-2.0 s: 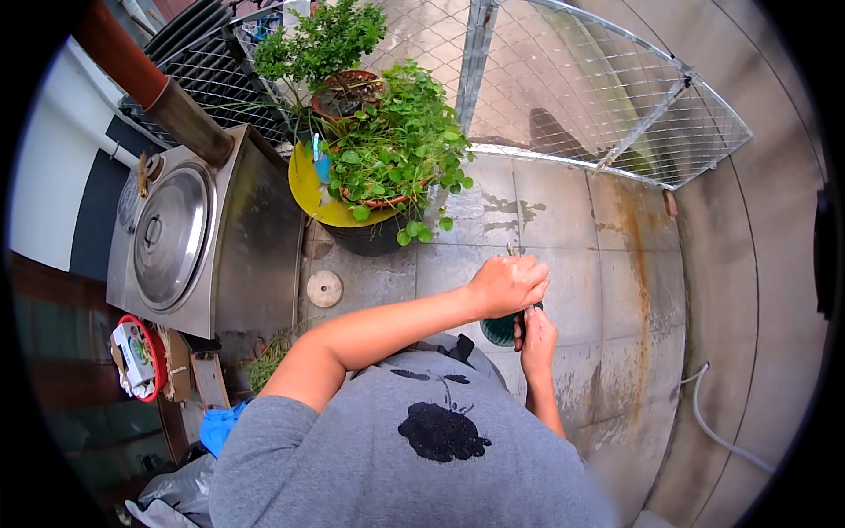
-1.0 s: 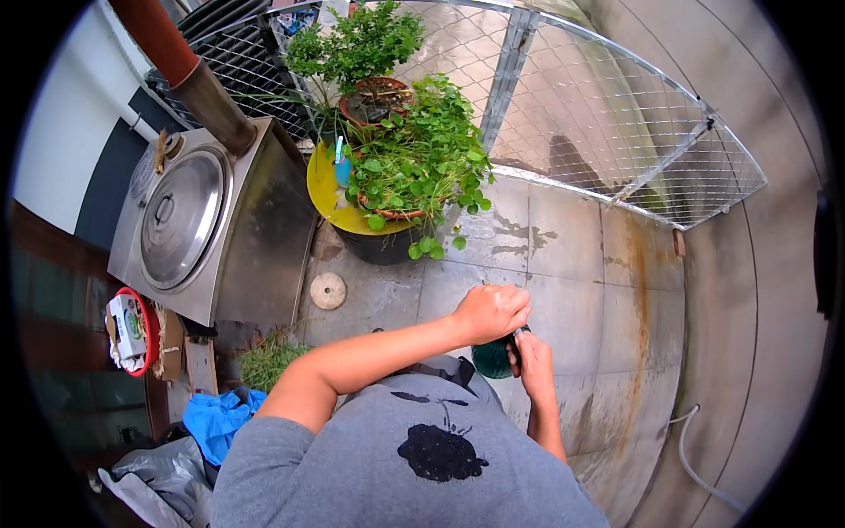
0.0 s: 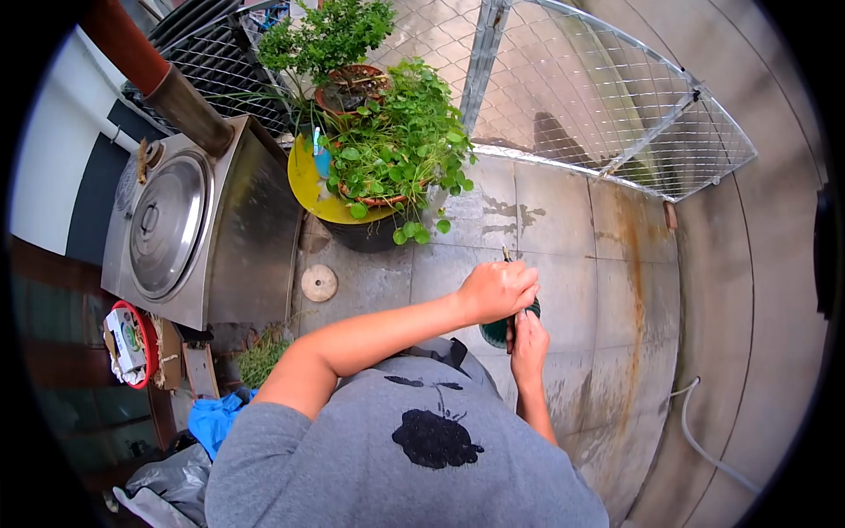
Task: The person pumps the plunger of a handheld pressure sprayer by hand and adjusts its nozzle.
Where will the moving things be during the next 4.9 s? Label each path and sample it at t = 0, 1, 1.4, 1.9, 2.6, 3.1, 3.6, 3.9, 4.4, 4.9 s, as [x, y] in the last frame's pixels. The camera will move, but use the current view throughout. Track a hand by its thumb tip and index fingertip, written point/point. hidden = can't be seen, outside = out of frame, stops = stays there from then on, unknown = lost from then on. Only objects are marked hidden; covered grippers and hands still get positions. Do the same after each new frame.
green handheld pressure sprayer: [507, 322] [486, 320] [485, 300] [472, 305] [424, 299] [420, 278] [430, 297] [447, 307] [475, 290] [449, 305]
left hand: [534, 287]/[522, 284] [507, 278]/[495, 275] [508, 271]/[499, 250] [489, 275]/[487, 248] [450, 269]/[435, 249] [447, 257]/[436, 230] [456, 258]/[444, 243] [462, 273]/[449, 261] [480, 272]/[475, 254] [470, 271]/[461, 255]
right hand: [520, 312]/[512, 331] [499, 305]/[493, 325] [497, 290]/[489, 311] [491, 294]/[481, 315] [452, 288]/[442, 308] [446, 275]/[429, 290] [454, 283]/[446, 305] [462, 294]/[458, 317] [478, 293]/[475, 314] [466, 294]/[459, 314]

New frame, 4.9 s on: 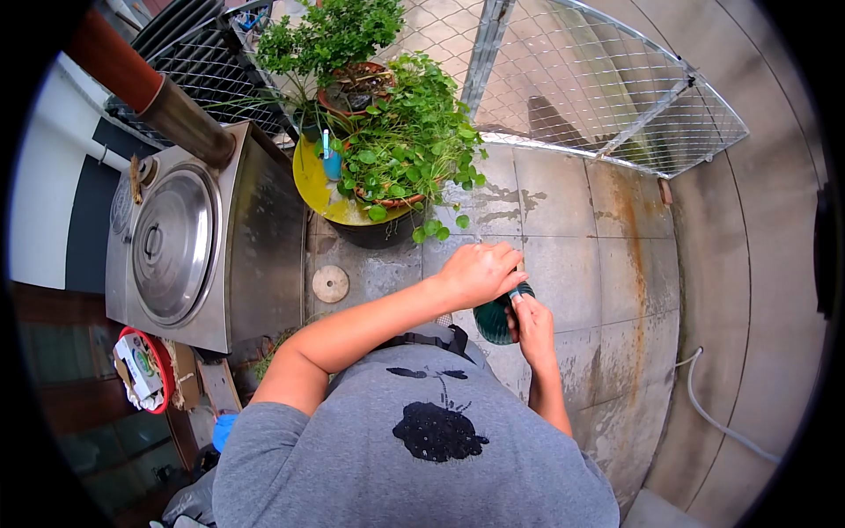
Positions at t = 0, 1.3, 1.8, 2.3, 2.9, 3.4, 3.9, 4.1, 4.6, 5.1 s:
green handheld pressure sprayer: [503, 309] [512, 300] [528, 298] [510, 310] [497, 314] [528, 296] [511, 319] [506, 319] [505, 308] [530, 295]
left hand: [523, 278]/[513, 263] [522, 284]/[520, 256] [537, 288]/[540, 259] [540, 296]/[532, 267] [522, 283]/[507, 263] [539, 284]/[533, 260] [530, 288]/[523, 267] [532, 291]/[524, 268] [533, 288]/[525, 259] [536, 283]/[533, 255]
right hand: [517, 297]/[510, 315] [519, 297]/[515, 314] [531, 300]/[527, 317] [531, 302]/[517, 318] [517, 296]/[508, 315] [533, 297]/[527, 315] [529, 302]/[520, 322] [528, 301]/[517, 318] [524, 295]/[512, 312] [533, 296]/[529, 313]

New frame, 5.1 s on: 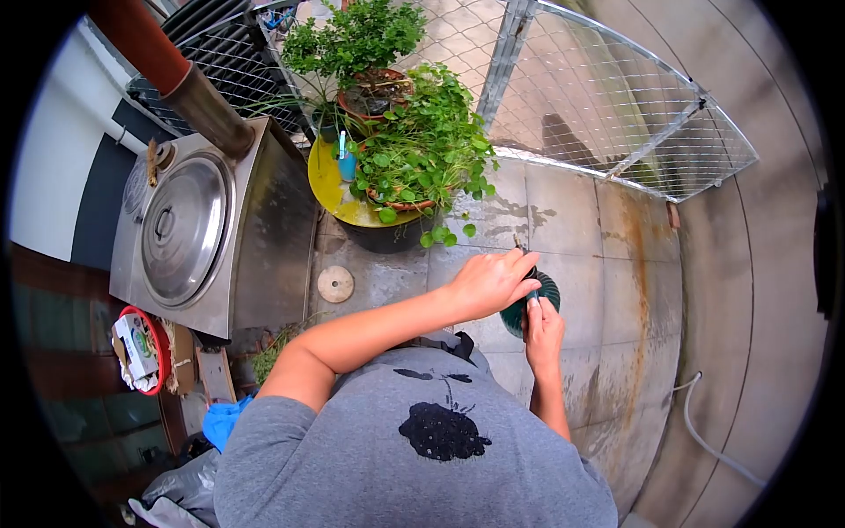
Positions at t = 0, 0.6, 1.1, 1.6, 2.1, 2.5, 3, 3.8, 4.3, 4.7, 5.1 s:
green handheld pressure sprayer: [529, 298] [517, 308] [515, 301] [515, 298] [514, 312] [504, 288] [492, 297] [514, 282] [518, 282] stops
left hand: [535, 286]/[534, 259] [529, 289]/[534, 261] [539, 295]/[545, 258] [530, 284]/[534, 257] [529, 287]/[529, 265] [545, 253]/[534, 244] [525, 256]/[510, 258] [564, 228]/[553, 228] [567, 233]/[556, 234] [554, 250]/[545, 252] [549, 243]/[540, 247]
right hand: [533, 300]/[527, 317] [528, 303]/[521, 322] [531, 298]/[515, 313] [527, 297]/[519, 317] [529, 300]/[521, 321] [528, 274]/[515, 292] [512, 279]/[503, 298] [527, 275]/[518, 294] [530, 272]/[521, 290] [544, 271]/[529, 288] [539, 272]/[529, 291]

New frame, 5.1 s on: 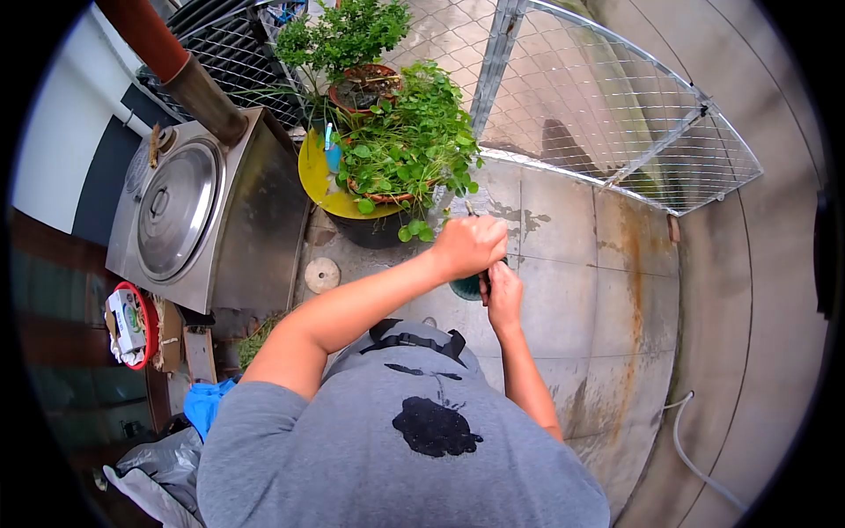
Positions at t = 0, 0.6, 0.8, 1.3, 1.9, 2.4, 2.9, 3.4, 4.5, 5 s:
green handheld pressure sprayer: [473, 277] [461, 286] [464, 291] [473, 273] [412, 330] [469, 348] [449, 341] [416, 309] [449, 326] [480, 331]
left hand: [502, 231]/[491, 234] [489, 215]/[477, 219] [475, 223]/[462, 219] [408, 283]/[398, 256] [409, 358]/[402, 332] [410, 378]/[409, 357] [445, 364]/[431, 334] [423, 337]/[391, 308] [412, 248]/[397, 225] [426, 295]/[410, 266]
right hand: [495, 263]/[485, 283] [478, 276]/[473, 294] [477, 280]/[473, 298] [485, 266]/[480, 283] [433, 311]/[423, 326] [500, 325]/[484, 338] [468, 321]/[455, 336] [437, 293]/[423, 310] [430, 303]/[431, 311] [440, 318]/[444, 323]

